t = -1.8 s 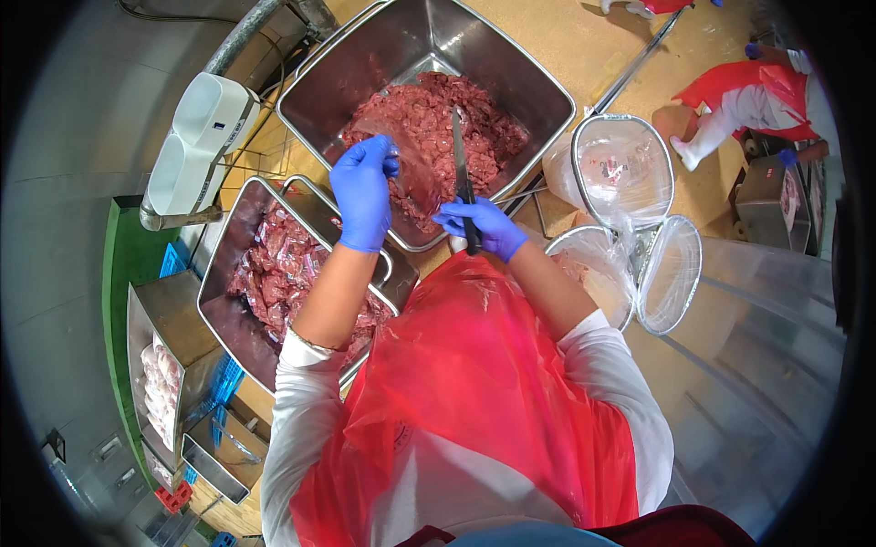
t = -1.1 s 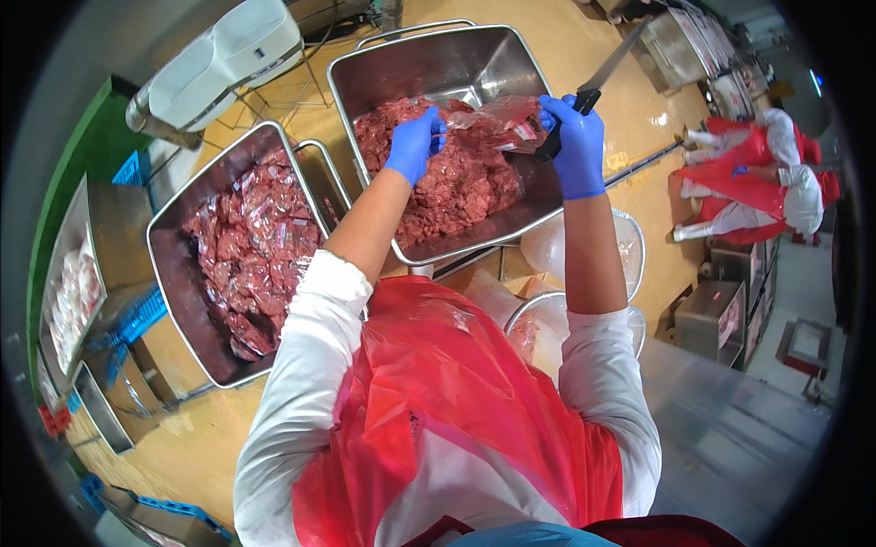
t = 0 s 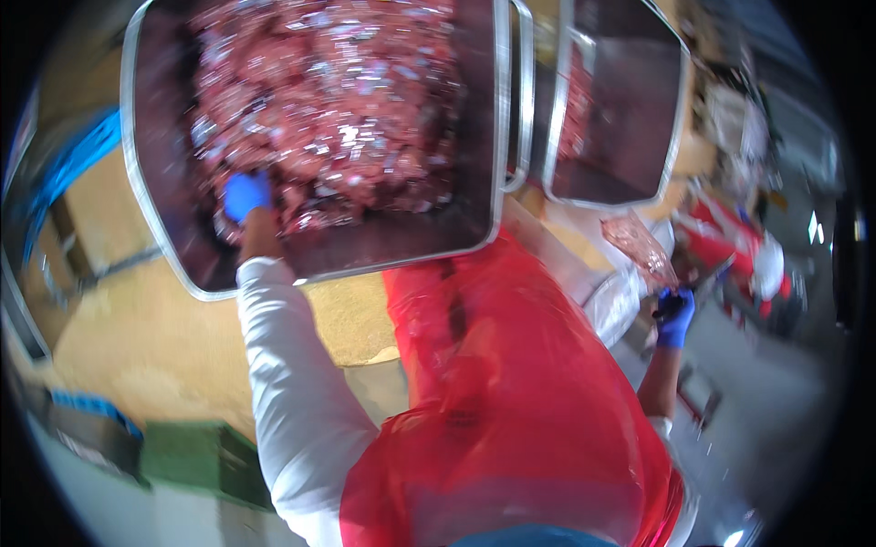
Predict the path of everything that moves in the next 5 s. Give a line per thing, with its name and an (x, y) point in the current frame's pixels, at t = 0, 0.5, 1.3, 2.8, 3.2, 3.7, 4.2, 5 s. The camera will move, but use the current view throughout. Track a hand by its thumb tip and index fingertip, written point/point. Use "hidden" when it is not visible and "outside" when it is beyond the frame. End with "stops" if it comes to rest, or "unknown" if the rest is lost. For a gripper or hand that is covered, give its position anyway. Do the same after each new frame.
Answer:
black-handled knife: (695, 287) (627, 368) (752, 160) (688, 197) (641, 210) (721, 196) (786, 164) (793, 145)
clear plastic meat bag: (638, 246) (596, 323) hidden hidden hidden hidden hidden hidden
clear plastic meat bag: (246, 212) (256, 199) (523, 47) (568, 108) (570, 104) (584, 89) (660, 82) (681, 59)
left hand: (263, 173)/(247, 184) (247, 210)/(246, 210) (728, 161)/(724, 156) (685, 182)/(675, 177) (721, 186)/(719, 185) (657, 108)/(657, 112) (538, 121)/(530, 117) (325, 192)/(322, 182)
right hand: (682, 287)/(683, 292) (628, 355)/(621, 358) (719, 172)/(718, 175) (684, 200)/(671, 205) (634, 217)/(629, 215) (706, 185)/(706, 192) (770, 146)/(770, 149) (775, 128)/(771, 129)

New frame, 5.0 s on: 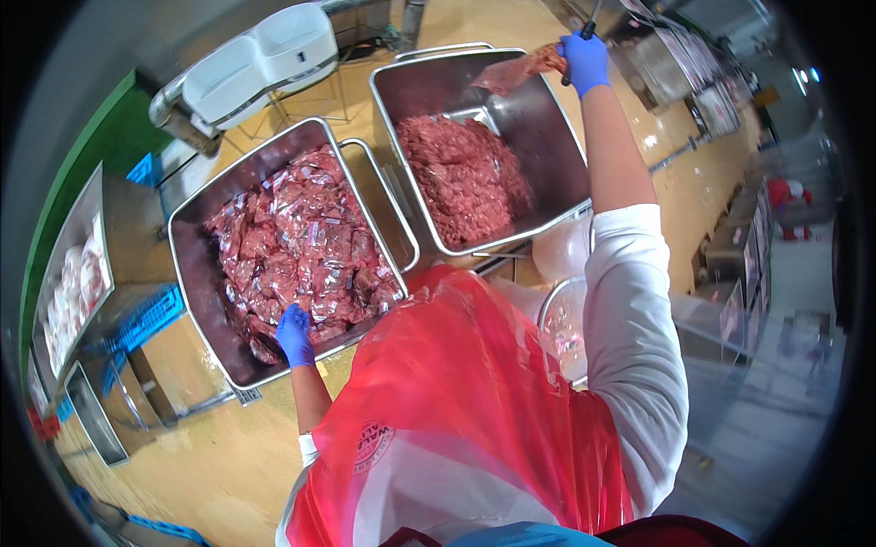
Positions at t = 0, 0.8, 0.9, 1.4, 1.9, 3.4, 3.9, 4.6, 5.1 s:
black-handled knife: (591, 23) (592, 391) (589, 382) hidden hidden (477, 93) (547, 186) (581, 192) (539, 211)
clear plastic meat bag: (517, 70) (540, 324) (540, 324) (540, 324) hidden hidden hidden hidden hidden
clear plastic meat bag: hidden hidden hidden hidden (276, 339) (393, 158) (416, 143) (467, 179) (469, 166)
left hand: (298, 310)/(297, 306) (328, 257)/(329, 254) (340, 255)/(341, 252) (324, 341)/(324, 339) (286, 348)/(283, 353) (385, 171)/(376, 162) (465, 107)/(455, 106) (498, 164)/(492, 166) (513, 136)/(510, 141)
right hand: (564, 36)/(565, 41) (585, 396)/(578, 409) (586, 395)/(582, 407) (537, 315)/(538, 315) (588, 322)/(590, 329) (435, 130)/(451, 125) (556, 204)/(562, 215) (577, 201)/(580, 213) (511, 216)/(517, 221)

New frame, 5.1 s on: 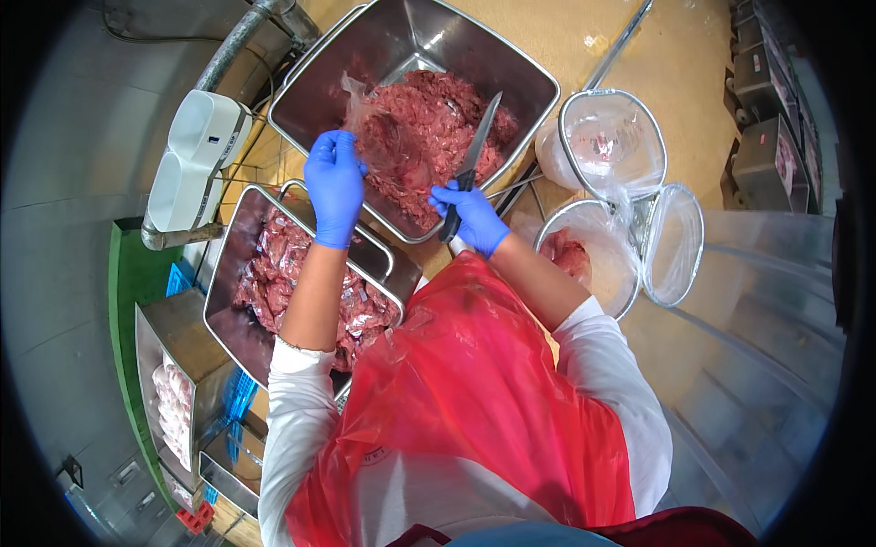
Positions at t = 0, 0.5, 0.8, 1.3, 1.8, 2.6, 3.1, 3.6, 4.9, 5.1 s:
black-handled knife: (469, 165) (469, 52) outside outside outside (724, 285) (616, 309) hidden (589, 324) (505, 256)
clear plastic meat bag: (391, 148) (414, 133) (426, 81) (419, 53) (416, 49) (630, 223) (563, 263) (563, 263) hidden hidden
clear plastic meat bag: hidden hidden hidden hidden hidden hidden hidden hidden (309, 276) (269, 275)
left hand: (351, 134)/(357, 138) (352, 130)/(358, 136) (323, 149)/(330, 152) (308, 333)/(313, 332) (307, 337)/(312, 337) (322, 306)/(326, 307) (329, 295)/(332, 294) (346, 371)/(351, 373) (301, 276)/(299, 274) (262, 278)/(260, 275)
right hand: (438, 190)/(449, 190) (439, 102)/(451, 100) (406, 23)/(415, 22) outside outside (666, 281)/(668, 296) (621, 320)/(627, 322) (574, 279)/(586, 275) (588, 292)/(587, 312) (498, 256)/(506, 271)

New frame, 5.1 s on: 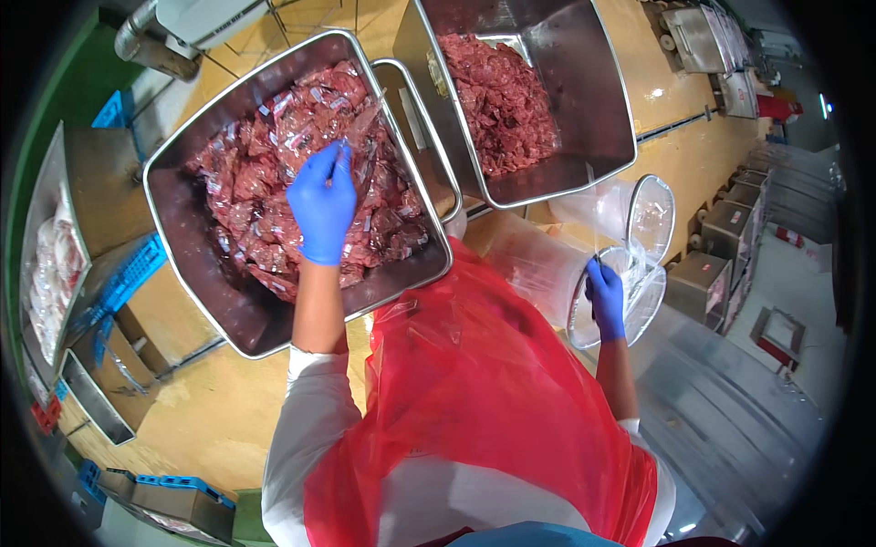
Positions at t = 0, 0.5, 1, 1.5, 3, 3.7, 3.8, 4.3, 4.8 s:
black-handled knife: (597, 265) (527, 169) (575, 133) (584, 179) (633, 158) (667, 293) (655, 333) (607, 303) (574, 262)
clear plastic meat bag: (360, 150) (401, 122) (541, 160) (568, 146) (567, 157) (631, 225) (638, 270) (595, 287) hidden
left hand: (346, 149)/(341, 142) (397, 91)/(398, 78) (531, 135)/(526, 127) (605, 108)/(598, 110) (315, 174)/(303, 168) (252, 123)/(251, 116) (249, 102)/(244, 95) (280, 150)/(261, 135) (265, 88)/(263, 86)
right hand: (593, 263)/(588, 277) (545, 204)/(552, 196) (595, 150)/(590, 144) (574, 194)/(566, 195) (600, 159)/(600, 160) (670, 272)/(668, 272) (663, 312)/(659, 309) (598, 298)/(593, 304) (563, 263)/(566, 268)

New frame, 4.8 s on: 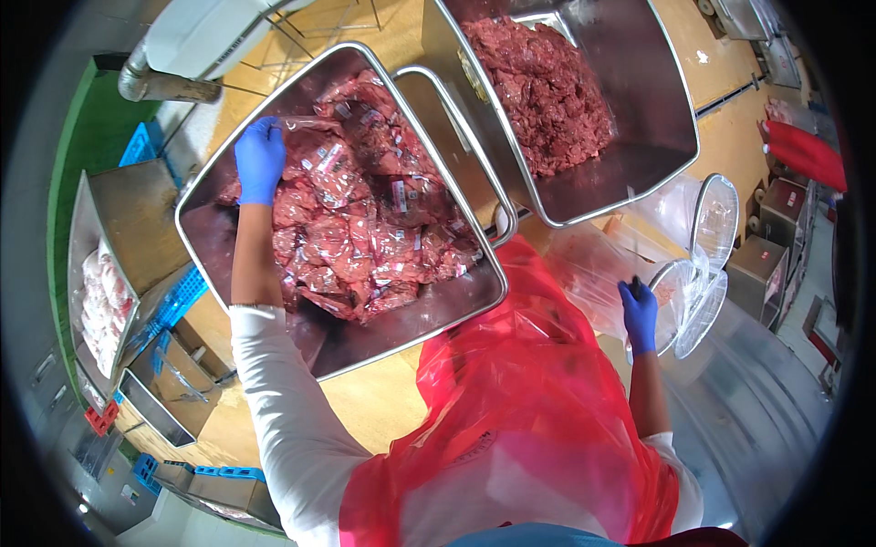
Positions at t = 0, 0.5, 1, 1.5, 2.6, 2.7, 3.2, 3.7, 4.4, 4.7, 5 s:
black-handled knife: (635, 280) (576, 198) (690, 160) (689, 175) (718, 116) (715, 126) (766, 297) (704, 375) (665, 207) (677, 184) (665, 136)
clear plastic meat bag: (326, 164) (478, 169) (626, 195) (636, 141) (637, 113) (634, 121) (683, 229) (656, 313) hidden hidden hidden
clear plastic meat bag: hidden hidden hidden hidden hidden hidden hidden (297, 160) (632, 160) (648, 169) (663, 178)
left hand: (277, 123)/(275, 120) (476, 133)/(464, 133) (665, 173)/(647, 183) (693, 128)/(683, 141) (409, 225)/(412, 226) (400, 229)/(399, 230) (350, 187)/(331, 173) (292, 163)/(291, 154) (635, 102)/(599, 98) (655, 148)/(642, 146) (660, 146)/(645, 150)
right hand: (624, 283)/(627, 285) (595, 230)/(606, 222) (690, 185)/(678, 192) (662, 185)/(668, 187) (686, 116)/(697, 131) (685, 132)/(693, 146) (739, 277)/(739, 286) (692, 365)/(688, 368) (676, 244)/(676, 242) (681, 212)/(678, 206) (681, 159)/(676, 155)

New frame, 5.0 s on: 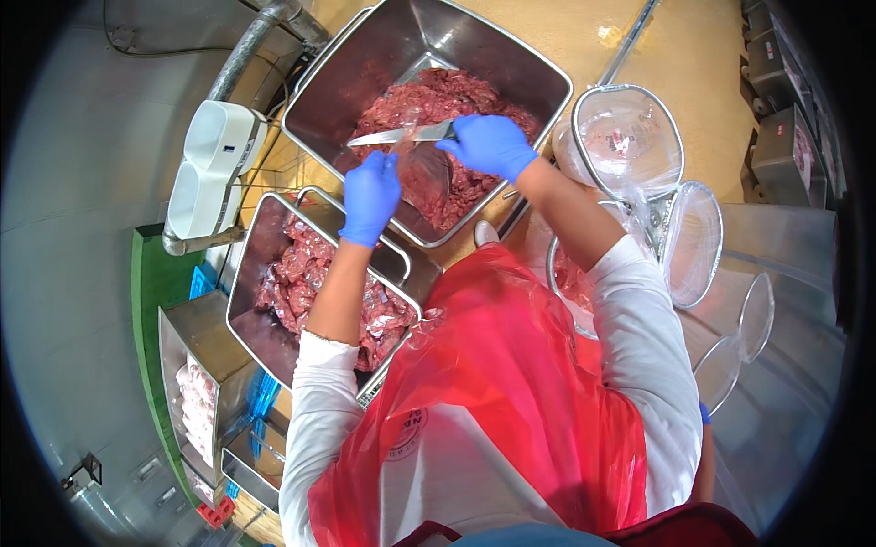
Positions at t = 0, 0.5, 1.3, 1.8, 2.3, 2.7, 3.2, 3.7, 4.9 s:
black-handled knife: (424, 133) (488, 167) (525, 104) (512, 20) (476, 37) (521, 62) (558, 91) (660, 210) (623, 274)
clear plastic meat bag: (424, 171) (436, 151) (433, 150) (444, 100) (408, 115) (412, 117) (428, 131) (540, 207) hidden
left hand: (389, 157)/(382, 169) (422, 130)/(425, 139) (379, 136)/(372, 140) (403, 119)/(399, 135) (373, 142)/(364, 127) (346, 127)/(344, 113) (351, 137)/(351, 128) (459, 181)/(466, 171) (387, 335)/(386, 333)
right hand: (450, 137)/(466, 130) (476, 196)/(478, 197) (491, 125)/(503, 123) (473, 51)/(484, 53) (439, 69)/(448, 68) (477, 85)/(488, 91) (497, 106)/(504, 111) (609, 227)/(613, 241) (626, 276)/(637, 281)

